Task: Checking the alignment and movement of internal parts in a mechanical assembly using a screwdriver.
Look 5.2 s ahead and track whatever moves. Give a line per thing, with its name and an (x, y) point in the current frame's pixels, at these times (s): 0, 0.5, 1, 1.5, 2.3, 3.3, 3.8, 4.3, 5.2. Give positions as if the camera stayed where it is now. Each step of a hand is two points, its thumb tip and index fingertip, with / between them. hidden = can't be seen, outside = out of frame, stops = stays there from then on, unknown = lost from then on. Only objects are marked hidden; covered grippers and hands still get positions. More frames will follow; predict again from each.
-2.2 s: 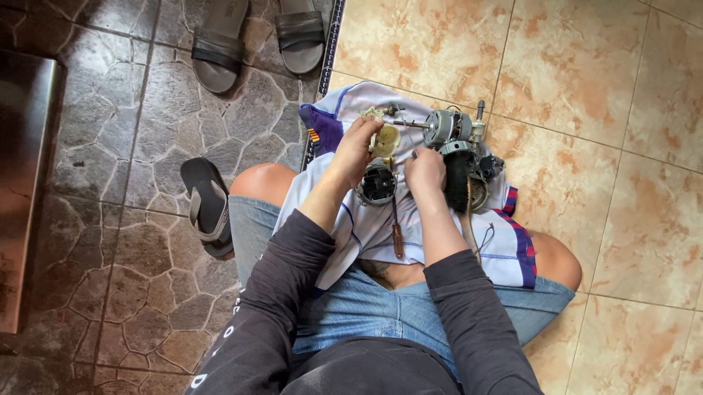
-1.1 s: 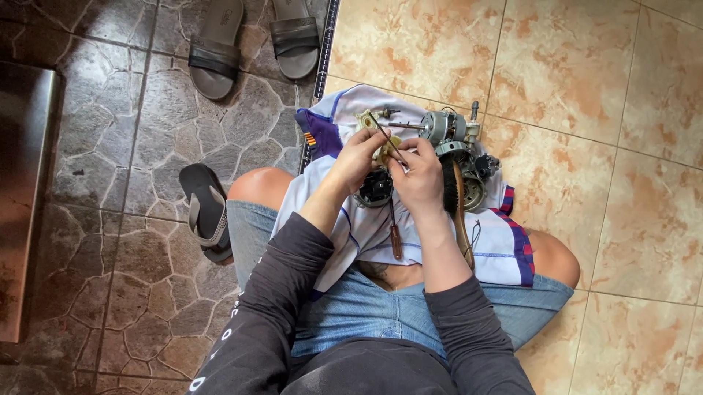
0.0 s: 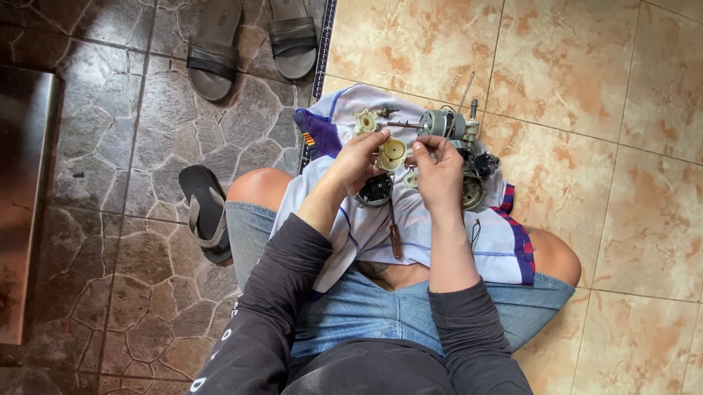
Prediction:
cream plastic gearbox housing: (390, 153) (384, 138) (394, 144) (397, 147) (400, 157) (402, 164) (396, 157) (387, 151) (391, 162)
thin screwdriver with red and clear handle: (458, 112) (426, 124) (425, 128) (421, 133) hidden (416, 136) (451, 152) (431, 176) (394, 147)
left hand: (388, 130)/(390, 138) (368, 117)/(392, 130) (374, 120)/(403, 132) (377, 124)/(406, 135) (398, 138)/(400, 141) (400, 137)/(400, 151) (397, 132)/(397, 138) (389, 128)/(389, 130) (400, 139)/(393, 150)
right hand: (419, 146)/(418, 142) (387, 158)/(394, 152) (379, 156)/(384, 159) (387, 159)/(391, 162) (410, 155)/(415, 152) (403, 165)/(407, 153) (458, 191)/(454, 162) (455, 201)/(441, 188) (401, 159)/(402, 154)

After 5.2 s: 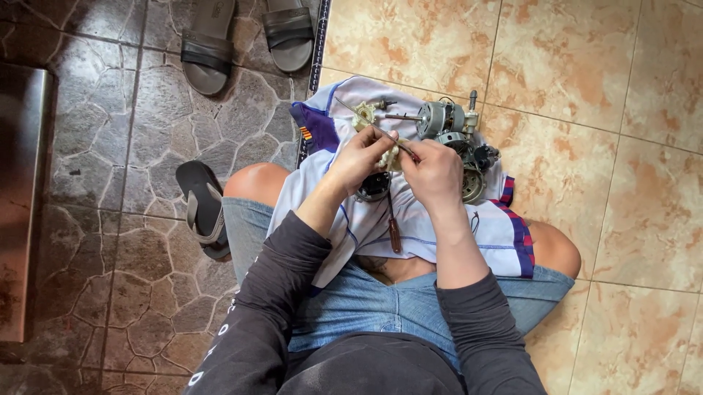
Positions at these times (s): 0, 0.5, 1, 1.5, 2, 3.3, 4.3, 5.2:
cream plastic gearbox housing: (390, 156) (390, 156) (378, 133) (381, 132) (383, 136) (394, 151) (392, 155) (383, 147)
thin screwdriver with red and clear handle: (393, 140) (385, 136) (427, 126) hidden hidden (454, 102) (448, 107) hidden
left hand: (399, 133)/(392, 144) (401, 134)/(394, 145) (375, 110)/(373, 120) (376, 111)/(374, 121) (380, 115)/(380, 124) (395, 131)/(392, 134) (398, 132)/(393, 140) (384, 125)/(380, 136)
right hand: (401, 153)/(401, 148) (400, 157)/(402, 151) (427, 154)/(428, 154) (407, 150)/(413, 147) (405, 151)/(420, 145) (399, 144)/(427, 144) (399, 151)/(422, 145) (476, 147)/(457, 146)

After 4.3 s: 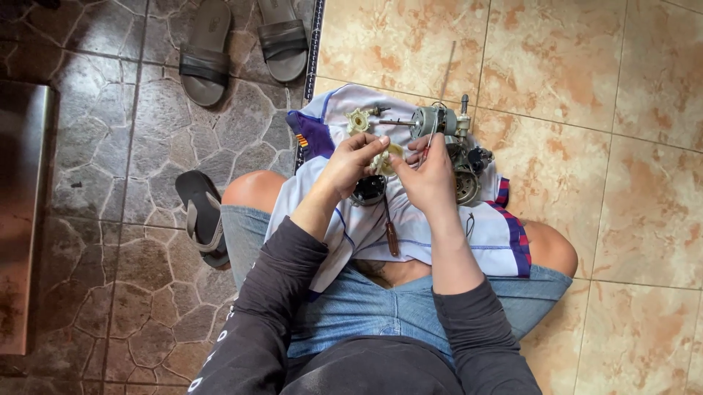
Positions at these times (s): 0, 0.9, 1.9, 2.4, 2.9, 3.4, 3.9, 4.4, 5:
cream plastic gearbox housing: (386, 160) (377, 152) (376, 155) (375, 155) (375, 156) (376, 157) (376, 155) (376, 146) (372, 130)
thin screwdriver with red and clear handle: (438, 112) hidden (433, 175) (431, 176) (428, 178) (429, 179) (433, 176) hidden hidden
left hand: (390, 138)/(386, 146) (377, 131)/(373, 142) (381, 134)/(376, 138) (382, 136)/(376, 138) (381, 136)/(376, 140) (381, 136)/(376, 141) (382, 135)/(377, 141) (378, 131)/(368, 130) (376, 126)/(365, 118)
right hand: (392, 156)/(415, 149) (467, 149)/(449, 149) (451, 188)/(444, 181) (449, 194)/(443, 184) (446, 194)/(439, 183) (448, 194)/(441, 185) (451, 190)/(444, 182) (473, 174)/(460, 178) (430, 166)/(430, 162)

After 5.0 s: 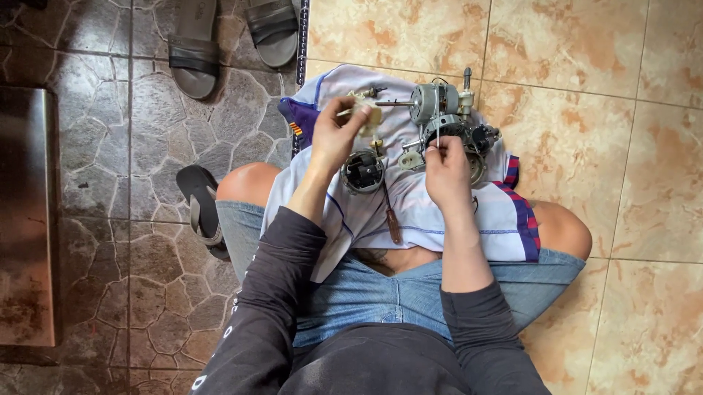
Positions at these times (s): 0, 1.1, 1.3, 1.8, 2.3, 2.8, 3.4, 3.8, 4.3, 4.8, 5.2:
cream plastic gearbox housing: (366, 116) (360, 128) (366, 132) (368, 132) (368, 134) (368, 133) (360, 127) (360, 126) (351, 120) (350, 123) (355, 119)
small plastic gear with white shaft: hidden (394, 125) (396, 132) (381, 137) (381, 142) (378, 145) hidden hidden hidden hidden hidden
left hand: (369, 111)/(358, 103) (359, 106)/(358, 113) (362, 109)/(364, 115) (367, 107)/(365, 114) (367, 108)/(367, 115) (370, 111)/(368, 116) (349, 101)/(353, 111) (368, 122)/(358, 106) (351, 108)/(352, 101) (353, 113)/(355, 102) (365, 120)/(356, 101)
right hand: (431, 149)/(432, 145) (391, 139)/(391, 116) (399, 138)/(401, 131) (380, 141)/(384, 132) (378, 143)/(379, 136) (373, 146)/(377, 144) (401, 152)/(409, 134) (383, 179)/(383, 158) (381, 209)/(391, 198) (400, 198)/(406, 187) (449, 167)/(439, 150)

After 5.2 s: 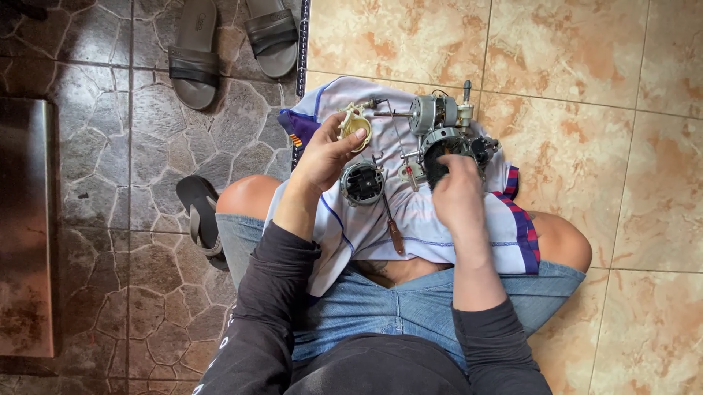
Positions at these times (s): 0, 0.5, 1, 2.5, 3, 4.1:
cream plastic gearbox housing: (355, 131) (342, 121) (340, 118) (325, 118) (339, 126) (345, 142)
round metal motor end cap with black insert: (362, 182) (366, 182) (389, 124) (386, 137) (399, 130) (385, 159)
left hand: (365, 132)/(356, 112) (351, 116)/(346, 104) (344, 107)/(344, 101) (308, 95)/(320, 97) (329, 108)/(337, 95) (333, 119)/(362, 126)
right hand: (448, 178)/(439, 160) (394, 165)/(400, 134) (386, 144)/(389, 111) (382, 151)/(403, 126) (403, 131)/(426, 114) (396, 140)/(388, 132)

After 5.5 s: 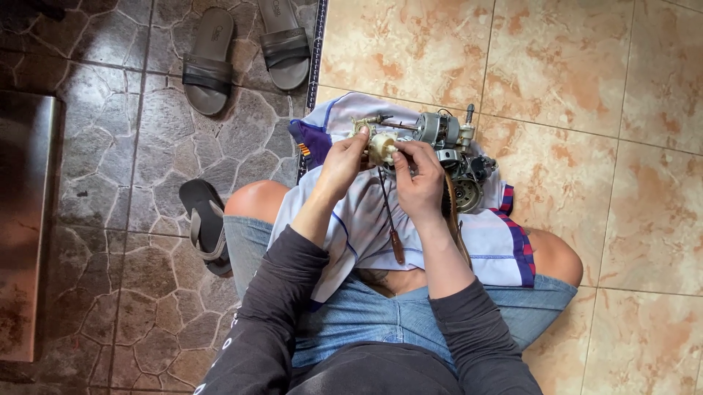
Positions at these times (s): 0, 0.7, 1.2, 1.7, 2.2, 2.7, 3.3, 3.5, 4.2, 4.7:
cream plastic gearbox housing: (380, 149) (382, 146) (383, 143) (387, 141) (399, 142) (401, 146) (350, 115) (343, 117) (351, 118) (383, 147)
round metal motor end cap with black insert: (402, 162) (402, 162) (402, 162) (402, 162) (402, 162) (402, 162) (402, 162) (385, 152) (379, 138) hidden
left hand: (371, 128)/(378, 150) (373, 142)/(380, 141) (377, 146)/(380, 146) (389, 153)/(385, 143) (395, 156)/(392, 136) (403, 161)/(392, 140) (366, 127)/(351, 110) (359, 126)/(339, 111) (365, 129)/(348, 113) (392, 167)/(388, 129)
right hand: (396, 150)/(394, 143) (415, 154)/(412, 146) (430, 159)/(428, 152) (391, 162)/(398, 147) (408, 157)/(411, 143) (412, 157)/(414, 144) (399, 131)/(395, 122) (385, 173)/(385, 145) (381, 154)/(391, 123) (402, 188)/(403, 193)

